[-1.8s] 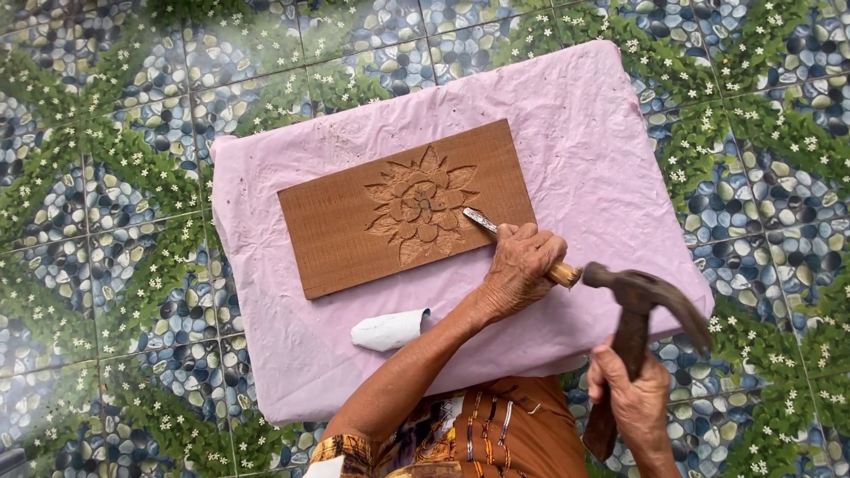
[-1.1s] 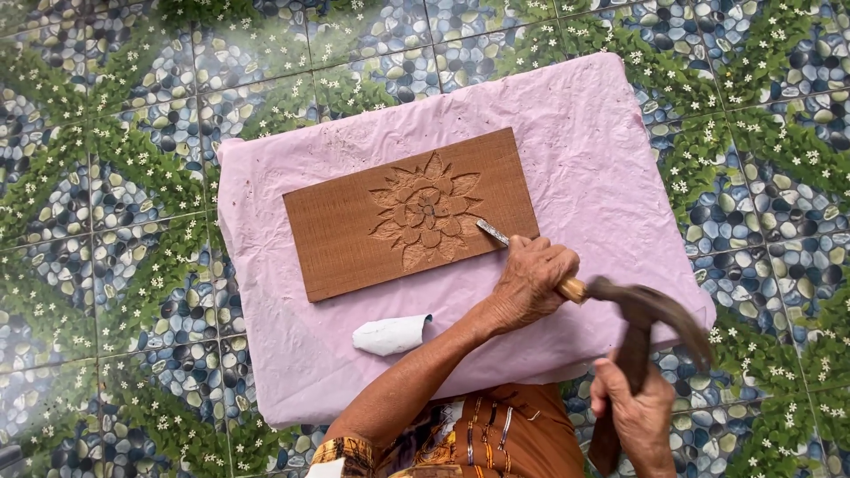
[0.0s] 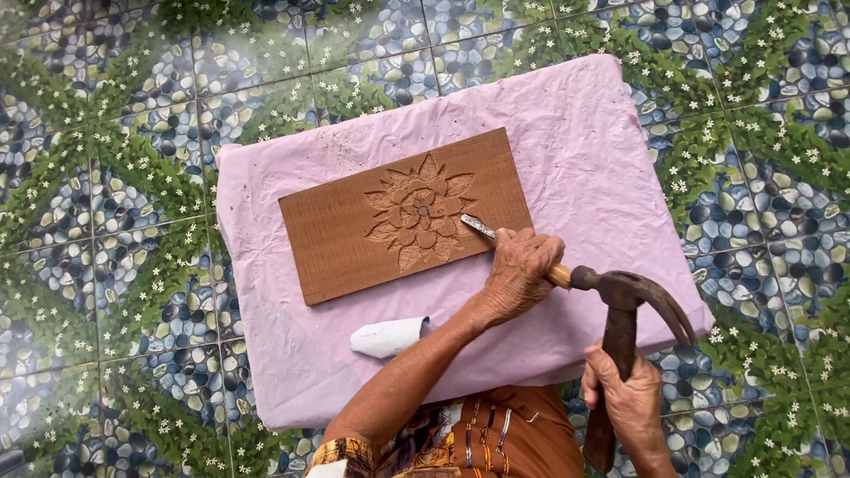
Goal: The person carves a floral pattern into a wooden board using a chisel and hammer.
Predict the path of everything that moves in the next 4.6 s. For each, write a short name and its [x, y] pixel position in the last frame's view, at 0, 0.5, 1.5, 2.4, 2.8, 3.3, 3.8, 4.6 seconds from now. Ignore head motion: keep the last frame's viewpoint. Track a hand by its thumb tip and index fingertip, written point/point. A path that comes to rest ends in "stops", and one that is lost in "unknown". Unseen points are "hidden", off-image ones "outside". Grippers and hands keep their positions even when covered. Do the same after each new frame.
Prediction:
wood-handled chisel: [517, 248] [523, 255] [516, 247] [517, 250] [514, 247] [509, 245] [519, 273] [423, 258]
claw hammer: [619, 343] [634, 346] [625, 340] [637, 340] [639, 340] [607, 343] [653, 325] [607, 277]
left hand: [559, 269]/[550, 263] [561, 270]/[553, 267] [563, 264]/[547, 257] [572, 270]/[547, 262] [565, 265]/[545, 258] [550, 260]/[542, 255] [562, 288]/[556, 274] [455, 270]/[453, 224]
right hand: [593, 348]/[594, 374] [599, 350]/[601, 362] [595, 346]/[596, 355] [598, 346]/[599, 364] [596, 345]/[599, 365] [582, 346]/[583, 359] [620, 336]/[634, 331] [592, 281]/[616, 268]

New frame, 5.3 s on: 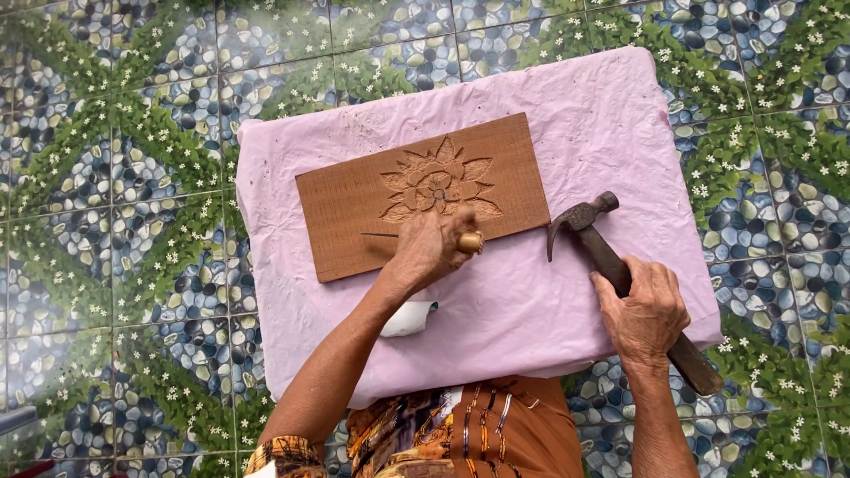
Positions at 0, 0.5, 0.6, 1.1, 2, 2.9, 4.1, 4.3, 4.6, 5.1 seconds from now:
wood-handled chisel: [428, 239] [466, 138] [468, 137] [464, 131] [464, 134] [463, 150] [466, 141] [466, 150] stops
left hand: [464, 256]/[470, 212] [485, 107]/[481, 103] [491, 102]/[480, 99] [474, 104]/[479, 98] [480, 115]/[471, 98] [484, 136]/[470, 117] [481, 113]/[476, 108] [487, 122]/[482, 144] [496, 138]/[486, 135] [493, 146]/[486, 126]

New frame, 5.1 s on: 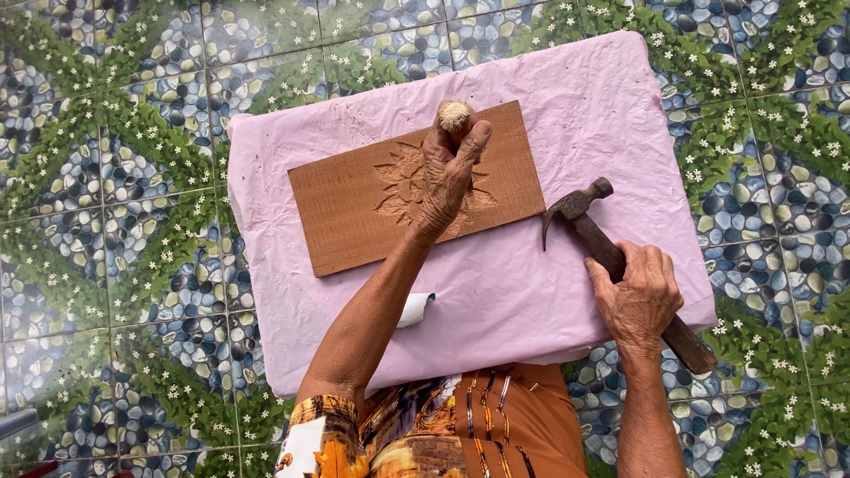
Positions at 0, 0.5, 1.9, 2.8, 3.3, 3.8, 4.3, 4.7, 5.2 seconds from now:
wood-handled chisel: [460, 138] [463, 143] [476, 140] [475, 123] [472, 125] [470, 126] [470, 132] [442, 151] [416, 220]
claw hammer: [615, 263] [621, 263] [589, 142] [579, 113] [592, 93] [575, 104] [580, 91] [613, 131] [624, 238]
left hand: [487, 132]/[480, 113] [498, 134]/[486, 113] [505, 131]/[490, 134] [501, 109]/[487, 115] [496, 99]/[485, 98] [494, 96]/[482, 95] [496, 99]/[482, 99] [472, 137]/[479, 144] [459, 231]/[471, 188]
right hand: [589, 258]/[619, 246] [591, 257]/[618, 244] [573, 127]/[554, 146] [554, 86]/[546, 114] [557, 49]/[545, 82] [544, 65]/[537, 96] [547, 44]/[536, 78] [596, 115]/[590, 137] [606, 227]/[605, 231]

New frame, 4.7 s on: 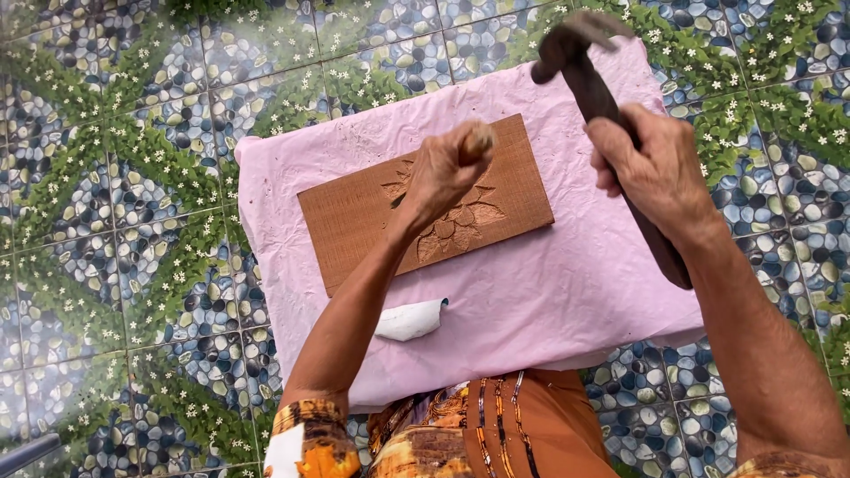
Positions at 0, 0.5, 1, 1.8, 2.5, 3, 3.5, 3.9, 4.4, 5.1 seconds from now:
wood-handled chisel: [445, 165] [422, 231] [427, 225] [435, 229] [467, 148] [465, 149] [467, 148] [482, 148] stops
claw hammer: [614, 139] [630, 241] [608, 268] [606, 272] [611, 271] [613, 271] [609, 267] [586, 169] [574, 150] [572, 131]
left hand: [474, 150]/[481, 157] [465, 240]/[475, 197] [461, 233]/[472, 212] [470, 235]/[474, 222] [499, 120]/[489, 131] [494, 117]/[484, 128] [499, 123]/[488, 133] [512, 142]/[502, 140] [515, 133]/[496, 142] [513, 121]/[493, 126]
right hand: [596, 125]/[591, 146] [612, 232]/[611, 235] [591, 250]/[589, 267] [597, 255]/[589, 265] [603, 253]/[591, 260] [605, 254]/[592, 261] [597, 249]/[588, 262] [558, 173]/[559, 198] [548, 135]/[555, 149] [527, 103]/[535, 110]

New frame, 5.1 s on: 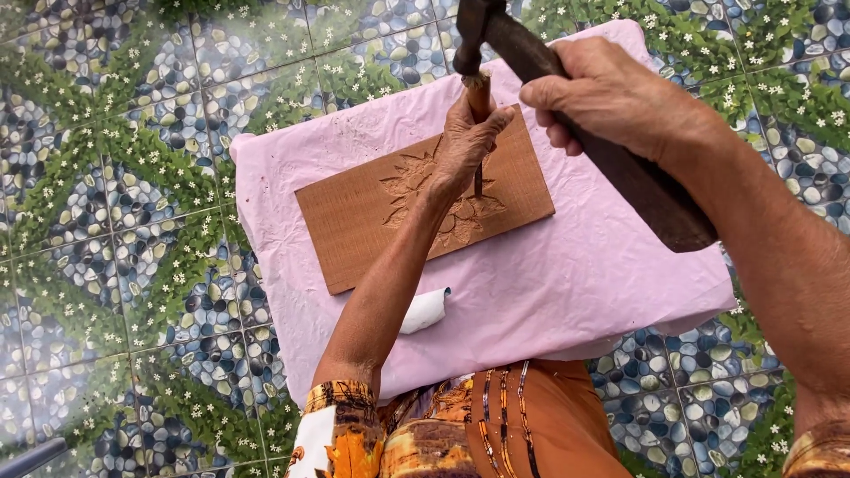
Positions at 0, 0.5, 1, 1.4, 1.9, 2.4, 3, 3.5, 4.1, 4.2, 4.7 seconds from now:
wood-handled chisel: [478, 133] [475, 131] [470, 136] [438, 160] [431, 226] [433, 227] [500, 209] [564, 210] [557, 203] [557, 201] [559, 211]
claw hammer: [574, 117] [581, 87] [581, 117] [616, 174] [633, 244] [632, 243] [634, 243] [637, 243] [642, 243] [655, 235] [678, 255]
left hand: [512, 109]/[492, 115] [511, 107]/[491, 106] [501, 107]/[482, 108] [478, 154]/[478, 155] [464, 232]/[472, 208] [464, 233]/[475, 214] [548, 209]/[528, 208] [615, 222]/[605, 199] [601, 208]/[597, 187] [608, 204]/[597, 187] [611, 213]/[594, 201]
right hand: [527, 90]/[536, 96] [526, 48]/[529, 52] [531, 92]/[538, 98] [593, 183]/[614, 160] [608, 241]/[631, 219] [608, 240]/[630, 217] [607, 240]/[630, 220] [606, 239]/[633, 221] [613, 236]/[634, 211] [632, 231]/[655, 210] [666, 246]/[664, 237]

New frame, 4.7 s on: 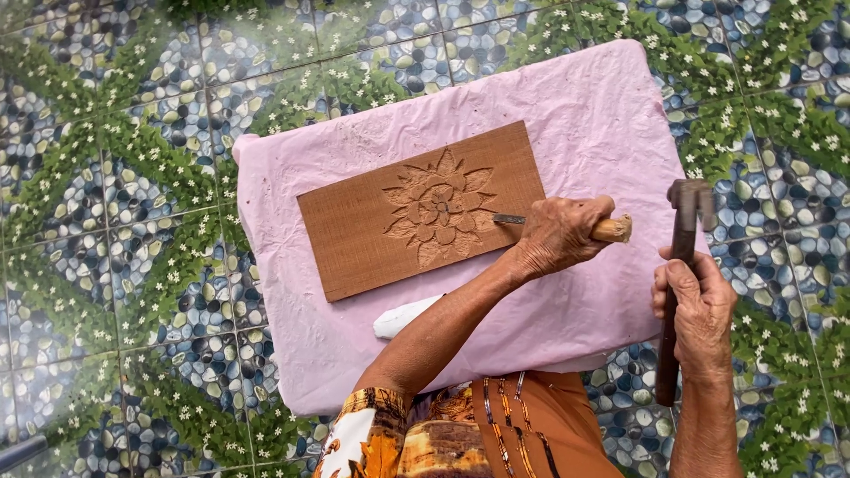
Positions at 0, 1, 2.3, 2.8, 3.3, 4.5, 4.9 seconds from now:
wood-handled chisel: [562, 224] [557, 222] [554, 221] [552, 219] [549, 219] [543, 216] [542, 212]
claw hammer: [679, 272] [664, 303] [663, 301] [659, 295] [676, 287] [668, 281] [657, 286]
left hand: [613, 228]/[597, 216] [606, 223]/[594, 212] [601, 223]/[588, 213] [597, 221]/[587, 212] [596, 219]/[586, 210] [589, 214]/[580, 204] [589, 207]/[577, 202]
right hand: [667, 263]/[665, 254] [636, 312]/[640, 310] [634, 303]/[639, 308] [632, 292]/[642, 299] [643, 289]/[648, 288] [638, 282]/[643, 285] [634, 284]/[638, 289]

